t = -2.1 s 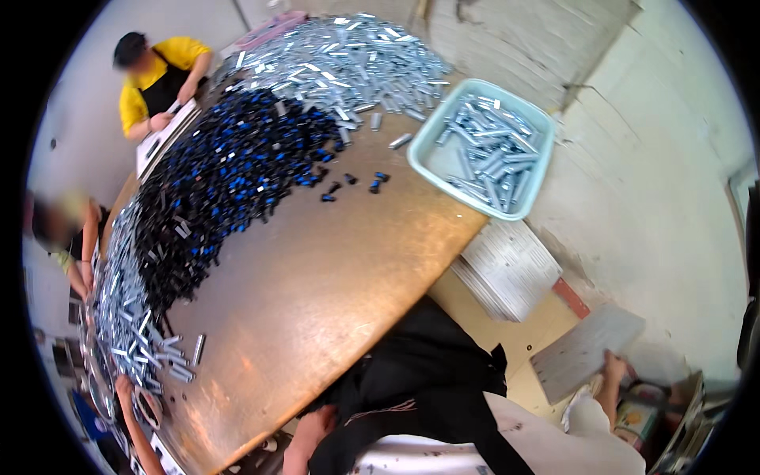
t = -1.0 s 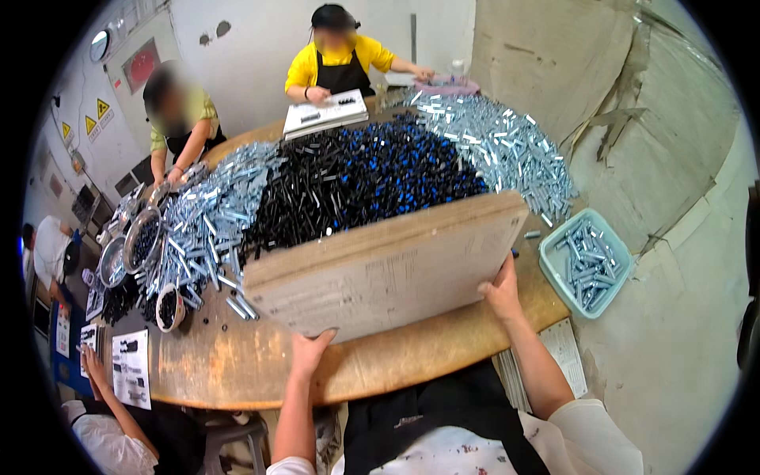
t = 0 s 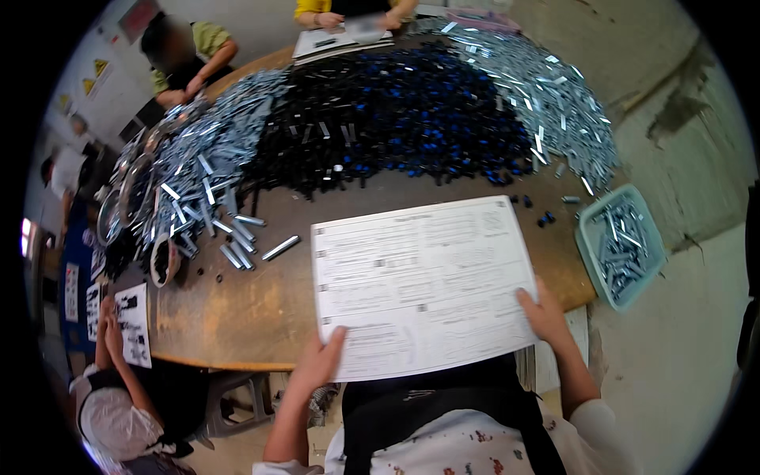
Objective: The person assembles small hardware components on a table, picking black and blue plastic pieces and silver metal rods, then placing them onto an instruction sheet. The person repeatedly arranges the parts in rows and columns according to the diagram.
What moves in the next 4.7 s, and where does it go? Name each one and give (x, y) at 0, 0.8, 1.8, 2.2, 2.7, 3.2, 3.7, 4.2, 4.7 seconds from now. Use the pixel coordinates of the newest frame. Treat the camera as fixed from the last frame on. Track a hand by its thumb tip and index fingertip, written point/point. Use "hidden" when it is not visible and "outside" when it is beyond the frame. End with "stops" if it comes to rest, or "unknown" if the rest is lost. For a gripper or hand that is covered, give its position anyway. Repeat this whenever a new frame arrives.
bunch of long black bolts: hidden hidden (270, 235) (273, 283) (271, 281) (268, 280) (272, 276) (446, 227) (445, 234)
bunch of long black bolts: hidden hidden (310, 225) (272, 194) (275, 210) (290, 219) (317, 182) (479, 205) (477, 227)
left hand: (338, 331)/(333, 326) (273, 193)/(260, 179) (275, 241)/(270, 223) (280, 286)/(262, 272) (275, 283)/(267, 285) (272, 281)/(266, 283) (275, 282)/(267, 280) (435, 236)/(435, 227) (444, 254)/(432, 221)
right hand: (519, 293)/(521, 278) (361, 192)/(361, 179) (320, 216)/(309, 210) (273, 206)/(278, 197) (283, 207)/(289, 201) (297, 218)/(299, 210) (318, 193)/(324, 181) (486, 213)/(491, 207) (489, 231)/(494, 223)

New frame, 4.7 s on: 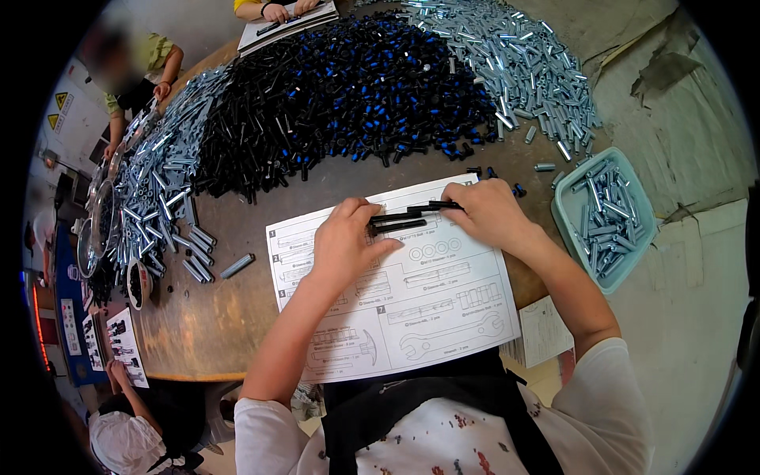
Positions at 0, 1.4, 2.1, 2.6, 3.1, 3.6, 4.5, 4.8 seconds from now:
bunch of long black bolts: (395, 222) (405, 227) (406, 226) (412, 225) (412, 222) (415, 223) (421, 225) (421, 225)
bunch of long black bolts: (435, 208) (431, 198) (405, 216) (410, 213) (409, 210) (418, 213) stops
short black and blue bolt: (519, 190) (519, 190) (519, 190) (519, 190) (519, 190) (516, 191) (481, 300) (484, 297)
left hand: (396, 245)/(379, 209) (389, 243)/(380, 233) (407, 236)/(395, 210) (409, 237)/(397, 211) (398, 231)/(389, 208) (493, 189)/(484, 180) (482, 311)/(473, 301) (475, 178)/(467, 168)
right hand: (446, 214)/(451, 204) (427, 208)/(422, 197) (429, 212)/(418, 200) (438, 242)/(444, 189) (456, 217)/(456, 177) (522, 199)/(521, 192) (483, 285)/(478, 281) (503, 187)/(506, 175)

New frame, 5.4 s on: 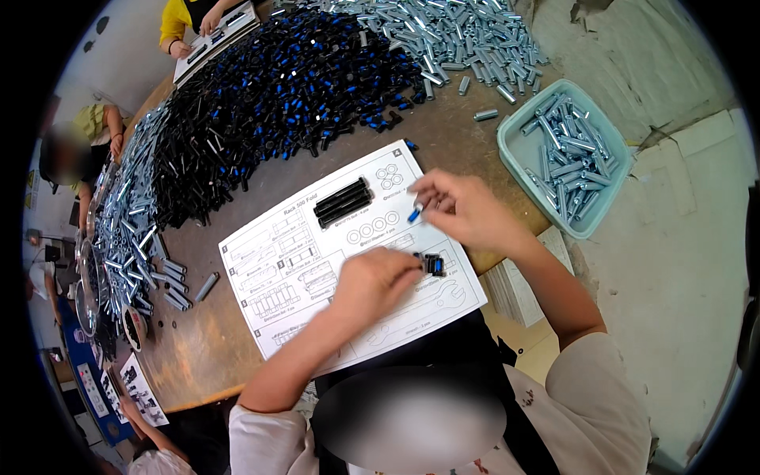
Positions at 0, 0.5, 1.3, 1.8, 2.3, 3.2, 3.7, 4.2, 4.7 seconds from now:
short black and blue bolt: (416, 213) (423, 267) stops
short black and blue bolt: hidden hidden hidden hidden (375, 126) (277, 229) stops
short black and blue bolt: hidden hidden hidden (410, 146) (407, 139) (297, 222) stops
left hand: (417, 271)/(417, 259) (421, 285)/(409, 240) (432, 281)/(418, 237) (421, 261)/(409, 220) (379, 132)/(369, 128) (291, 233)/(288, 224) (280, 200)/(278, 187) (290, 163)/(289, 156) (270, 195)/(269, 184)
right hand: (428, 210)/(418, 199) (441, 273)/(428, 250) (447, 275)/(435, 252) (453, 244)/(438, 222) (413, 142)/(409, 136) (312, 222)/(309, 214) (326, 158)/(323, 148) (318, 152)/(316, 144) (330, 236)/(332, 234)

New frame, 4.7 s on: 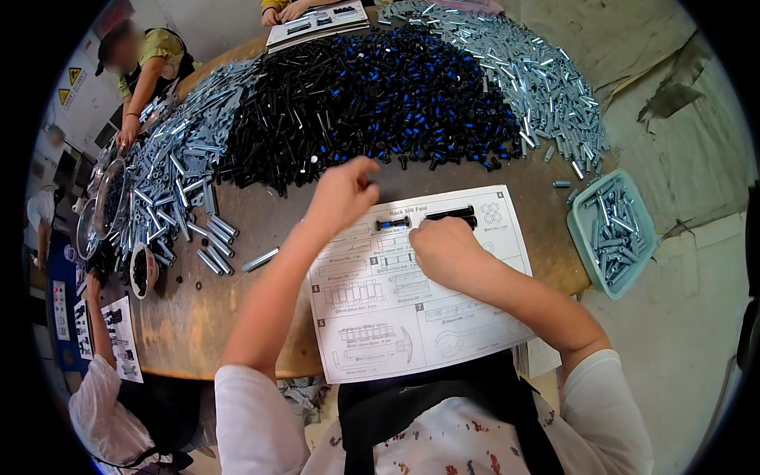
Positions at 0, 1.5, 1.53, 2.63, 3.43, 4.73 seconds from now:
short black and blue bolt: hidden (374, 169) (365, 166) (374, 295) stops
short black and blue bolt: hidden (392, 163) (392, 163) (377, 279) (364, 294) (364, 294)
short black and blue bolt: hidden hidden hidden hidden (361, 173) (357, 297)
short black and blue bolt: hidden hidden hidden hidden (400, 175) (351, 291)
left hand: (372, 191)/(372, 180) (373, 174)/(367, 169) (367, 177)/(360, 173) (381, 308)/(363, 300) (355, 187)/(357, 179) (383, 193)/(381, 185)
right hand: (422, 248)/(422, 246) (398, 176)/(401, 158) (395, 180)/(397, 162) (389, 284)/(383, 276) (415, 177)/(415, 174) (420, 178)/(429, 172)

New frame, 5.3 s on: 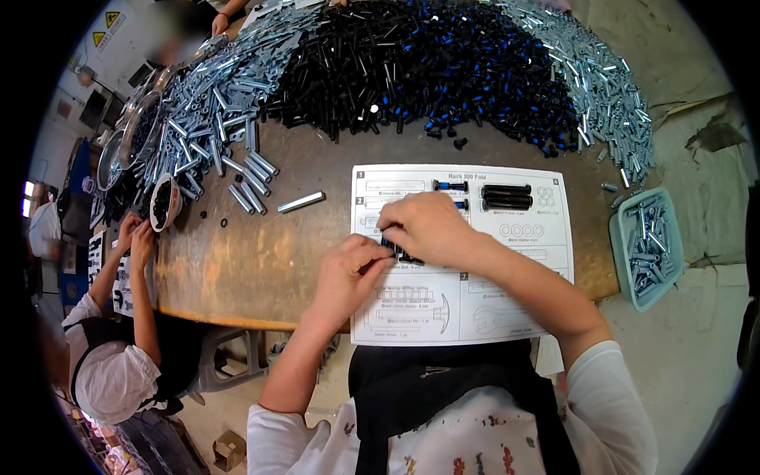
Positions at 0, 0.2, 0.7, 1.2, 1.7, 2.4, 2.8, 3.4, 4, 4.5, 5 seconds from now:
short black and blue bolt: (391, 249) (385, 255) (380, 261) (384, 256) (389, 250) (391, 253) stops
short black and blue bolt: hidden hidden (435, 133) (380, 250) (372, 255) (376, 257) (377, 256) stops
short black and blue bolt: hidden hidden (452, 141) (369, 233) (368, 253) (372, 256) (372, 253) stops
long silver metal rod: hidden hidden hidden hidden hidden hidden hidden hidden (652, 216) (392, 217) (380, 224)
left hand: (385, 260)/(387, 253) (383, 263)/(383, 255) (431, 140)/(427, 137) (372, 263)/(373, 255) (384, 267)/(385, 231) (389, 267)/(387, 238) (388, 270)/(387, 240) (352, 266)/(347, 226) (313, 257)/(315, 252) (320, 263)/(320, 256) (308, 265)/(310, 258)
right hand: (391, 233)/(391, 230) (393, 228)/(392, 225) (461, 147)/(454, 144) (371, 228)/(373, 223) (409, 270)/(412, 242) (411, 264)/(409, 243) (415, 272)/(414, 246) (497, 230)/(506, 191) (650, 217)/(655, 217) (400, 225)/(408, 215) (438, 200)/(436, 196)

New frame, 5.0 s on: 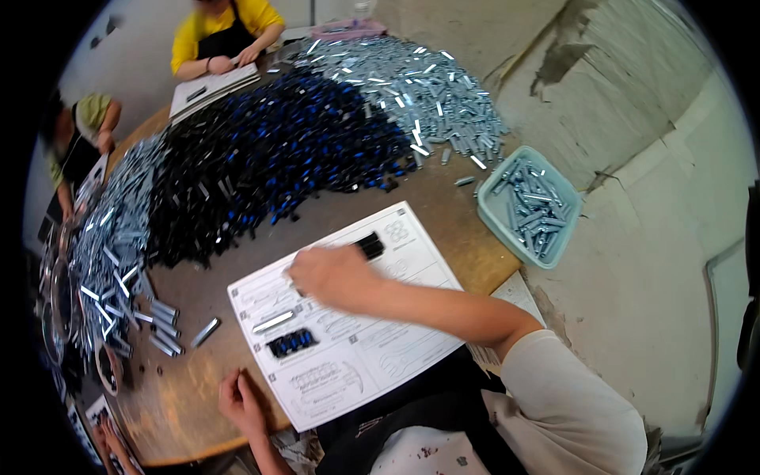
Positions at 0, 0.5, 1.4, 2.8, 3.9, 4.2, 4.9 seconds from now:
bunch of short silver rods: hidden hidden (439, 154) (338, 318) (337, 320) (353, 313) (389, 297)
short silver metal rod: hidden hidden hidden (348, 319) (379, 304) stops
left hand: (238, 379)/(237, 371) (233, 380)/(232, 375) (239, 377)/(239, 372) (321, 327)/(320, 314) (283, 345)/(279, 338) (359, 326)/(355, 311) (387, 305)/(383, 291)
right hand: (305, 283)/(303, 280) (455, 167)/(455, 163) (436, 150)/(436, 148) (352, 325)/(347, 302) (425, 178)/(423, 170) (440, 160)/(451, 150) (410, 273)/(404, 270)

